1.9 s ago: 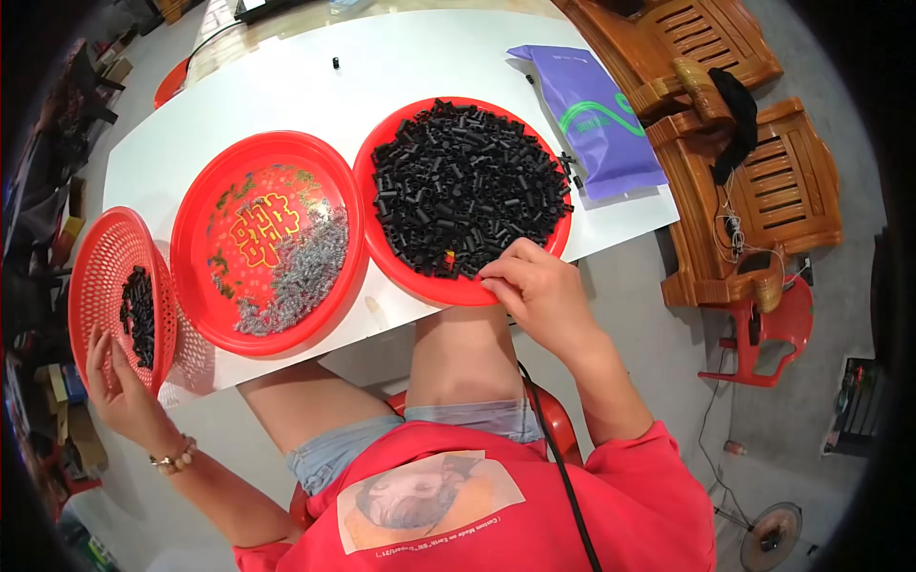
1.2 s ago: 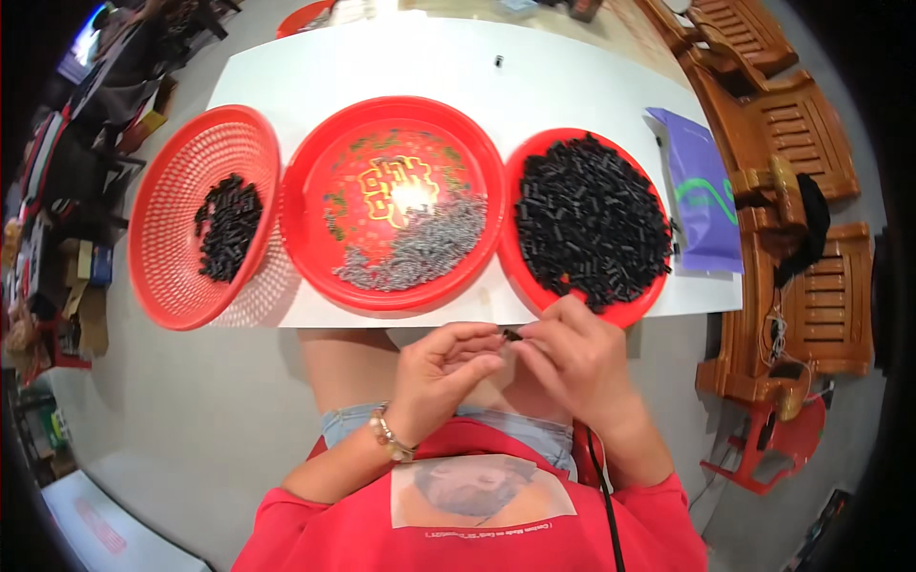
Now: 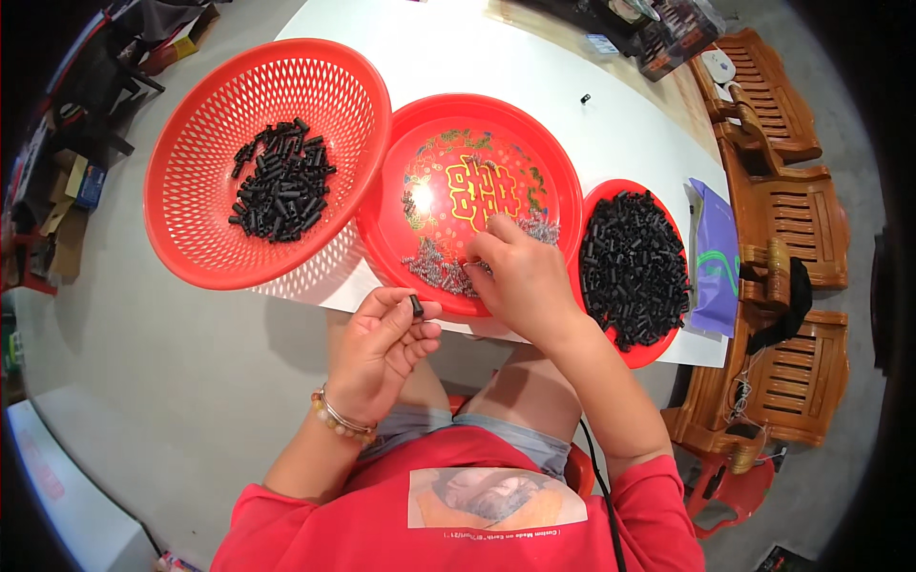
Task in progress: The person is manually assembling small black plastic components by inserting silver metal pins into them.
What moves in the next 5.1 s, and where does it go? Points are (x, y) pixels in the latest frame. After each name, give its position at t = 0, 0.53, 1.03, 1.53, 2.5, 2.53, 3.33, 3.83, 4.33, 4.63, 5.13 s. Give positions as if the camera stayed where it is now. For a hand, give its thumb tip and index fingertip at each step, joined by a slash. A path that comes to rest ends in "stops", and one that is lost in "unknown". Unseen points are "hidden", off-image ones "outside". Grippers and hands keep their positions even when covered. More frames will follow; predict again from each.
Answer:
black plastic sleeve: (417, 306) (466, 336) (478, 330) (471, 326) (529, 342) (528, 342) (539, 350) (544, 360) (537, 377) (532, 408) (447, 321)
black plastic insert: hidden hidden hidden hidden (616, 319) (613, 314) (553, 364) (546, 370) (538, 393) (531, 416) hidden
left hand: (401, 304)/(406, 294) (450, 329)/(463, 315) (465, 320)/(474, 316) (463, 323)/(471, 305) (516, 338)/(529, 322) (516, 337)/(528, 321) (527, 347)/(538, 329) (533, 357)/(543, 339) (536, 376)/(534, 318) (532, 404)/(532, 309) (436, 324)/(445, 293)
right hand: (477, 265)/(481, 256) (496, 333)/(499, 322) (512, 348)/(518, 340) (526, 367)/(533, 349) (612, 325)/(615, 315) (612, 319)/(615, 309) (551, 375)/(564, 368) (554, 387)/(560, 377) (543, 392)/(561, 363) (527, 418)/(547, 392) (546, 392)/(560, 349)

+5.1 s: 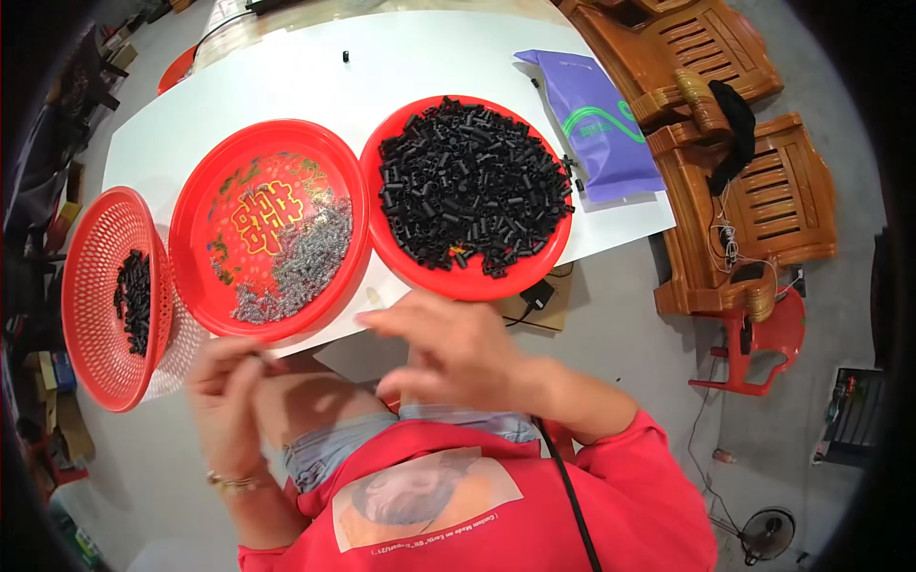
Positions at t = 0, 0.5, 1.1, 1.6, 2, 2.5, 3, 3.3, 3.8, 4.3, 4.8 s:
black plastic sleeve: hidden hidden hidden hidden (461, 260) (474, 257) (422, 281) (344, 313) (227, 331) (226, 331) (250, 329)
left hand: (248, 364)/(245, 334) (114, 333)/(107, 318) (377, 347)/(381, 335) (381, 352)/(383, 341) (384, 355)/(387, 341) (401, 355)/(406, 341) (417, 298)/(414, 267) (347, 318)/(344, 299) (216, 341)/(218, 317) (214, 339)/(217, 312) (236, 335)/(240, 312)
right hand: (392, 375)/(378, 325) (480, 254)/(483, 245) (485, 264)/(490, 256) (473, 270)/(482, 265) (464, 266)/(461, 253) (474, 261)/(468, 250) (436, 283)/(429, 268) (357, 316)/(344, 303) (271, 276)/(253, 270) (267, 278)/(268, 270) (263, 334)/(257, 323)

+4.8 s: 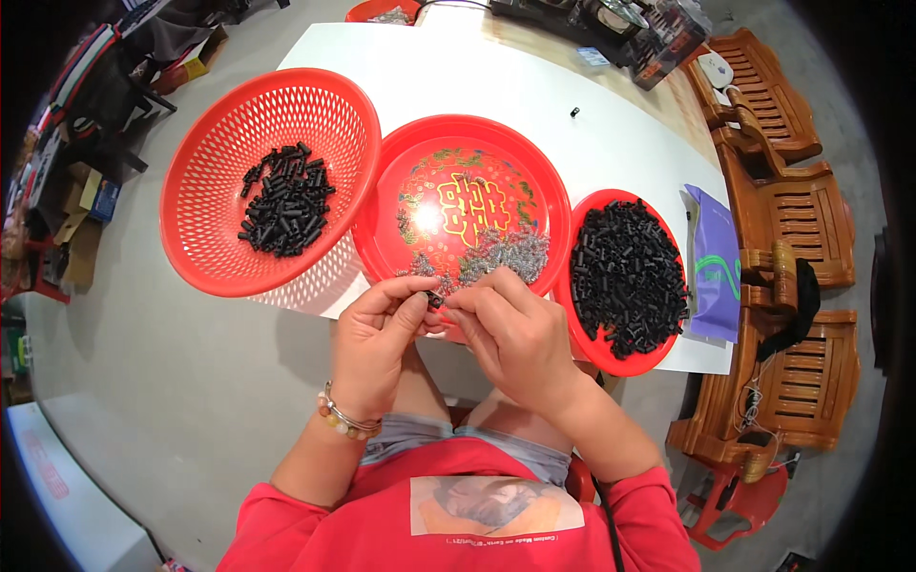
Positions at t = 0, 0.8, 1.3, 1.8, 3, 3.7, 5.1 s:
black plastic sleeve: (434, 299) (474, 318) (484, 326) (485, 329) (501, 355) (496, 382) hidden
black plastic insert: hidden (502, 321) (499, 329) (517, 333) (505, 366) (497, 394) hidden
left hand: (417, 296)/(429, 279) (452, 315)/(471, 298) (465, 322)/(483, 306) (467, 324)/(483, 304) (487, 346)/(504, 330) (491, 371)/(482, 305) (284, 224)/(290, 199)
right hand: (458, 313)/(462, 302) (509, 329)/(502, 312) (510, 341)/(508, 316) (526, 349)/(520, 324) (511, 379)/(514, 367) (497, 397)/(502, 355) (609, 340)/(610, 331)

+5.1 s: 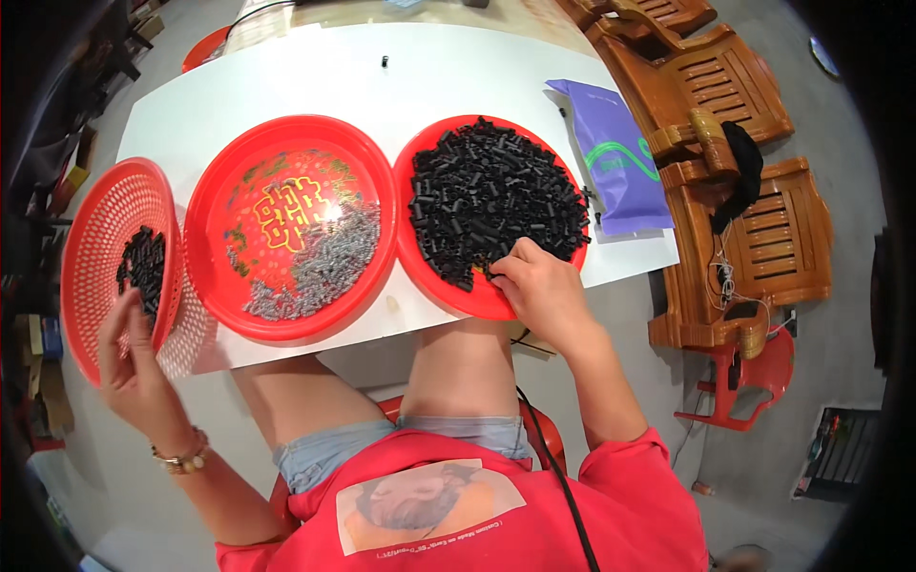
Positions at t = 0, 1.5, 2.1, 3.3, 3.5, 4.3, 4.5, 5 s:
black plastic sleeve: hidden (253, 342) (267, 333) (298, 331) (298, 347) (341, 356) (357, 349) (370, 347)
left hand: (134, 317)/(129, 294) (242, 347)/(244, 328) (252, 338)/(257, 322) (280, 337)/(284, 316) (285, 350)/(293, 328) (326, 356)/(336, 336) (340, 351)/(351, 329) (355, 350)/(367, 329)
right hand: (504, 282)/(502, 272) (307, 281)/(306, 277) (317, 279)/(317, 273) (313, 337)/(308, 327) (318, 349)/(326, 336) (488, 270)/(490, 260) (489, 276)/(496, 269) (432, 367)/(435, 352)

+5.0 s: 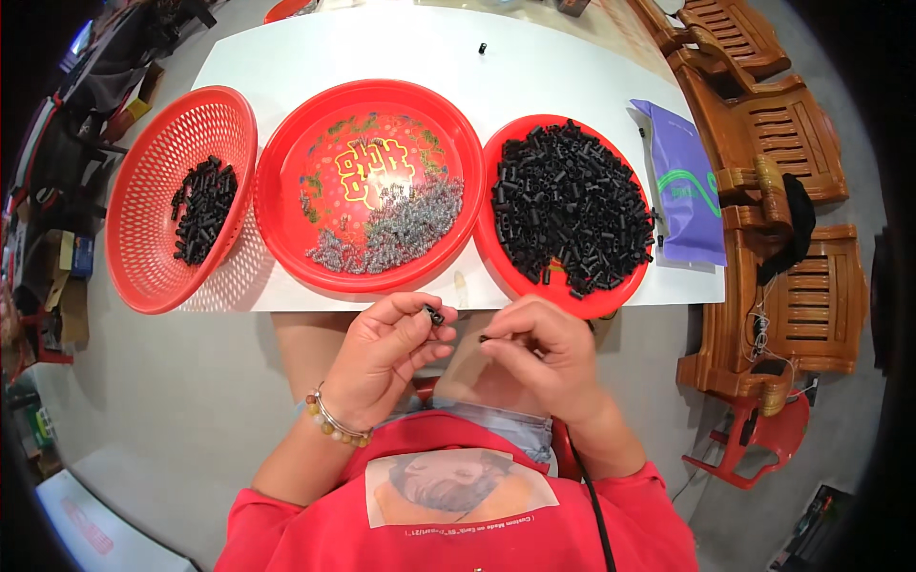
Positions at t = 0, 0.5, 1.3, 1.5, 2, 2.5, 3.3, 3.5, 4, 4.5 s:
black plastic sleeve: (432, 315) (448, 323) (443, 342) (446, 355) (434, 393) (400, 359) hidden hidden hidden hidden
black plastic insert: (485, 339) (463, 336) (452, 359) (449, 366) (432, 401) hidden hidden hidden hidden hidden
black plastic sleeve: hidden hidden hidden hidden hidden hidden hidden (547, 277) (374, 308) (324, 297)
left hand: (418, 315)/(433, 297) (430, 325)/(446, 304) (433, 340)/(445, 321) (441, 348)/(422, 278) (428, 393)/(422, 275) (398, 362)/(395, 267) (245, 261)/(247, 242) (419, 331)/(423, 308) (374, 313)/(375, 282) (311, 298)/(319, 280)
right hand: (490, 346)/(497, 332) (465, 344)/(474, 332) (459, 360)/(455, 327) (452, 371)/(442, 326) (441, 411)/(443, 372) (451, 392)/(455, 326) (560, 287)/(565, 275) (551, 290)/(556, 273) (403, 294)/(386, 276) (383, 242)/(381, 239)

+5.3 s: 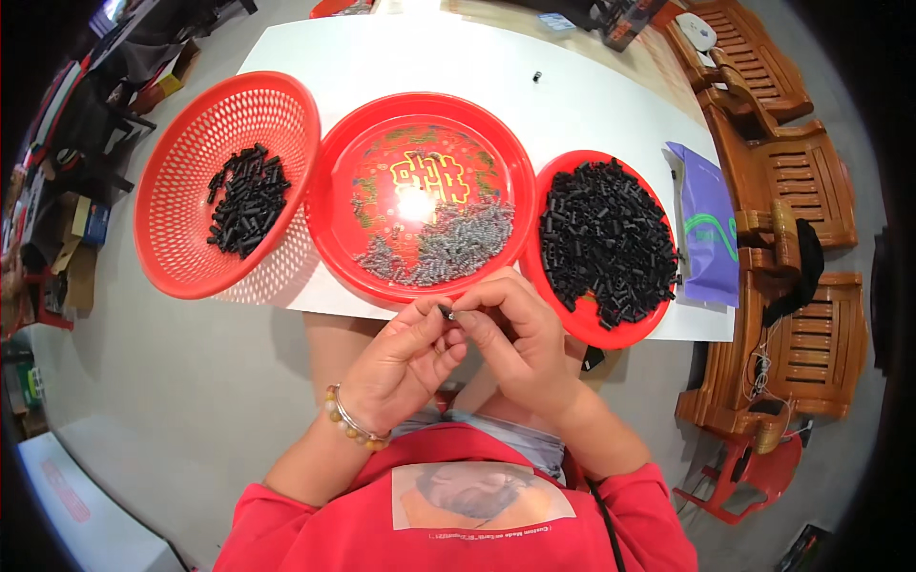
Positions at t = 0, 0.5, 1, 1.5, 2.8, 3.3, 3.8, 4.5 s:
black plastic sleeve: (445, 312) (447, 316) (449, 320) (442, 329) (497, 357) (492, 365) (489, 391) (501, 385)
black plastic insert: hidden hidden hidden hidden (509, 372) (498, 385) (490, 406) (495, 395)
left hand: (428, 309)/(442, 301) (423, 311)/(444, 299) (430, 313)/(451, 306) (426, 321)/(441, 312) (485, 354)/(491, 339) (484, 364)/(490, 348) (490, 390)/(498, 317) (493, 424)/(516, 352)
right hand: (465, 316)/(463, 306) (479, 322)/(476, 308) (524, 363)/(523, 328) (617, 323)/(619, 313) (518, 380)/(530, 371) (510, 393)/(512, 384) (486, 414)/(497, 367) (503, 398)/(519, 376)

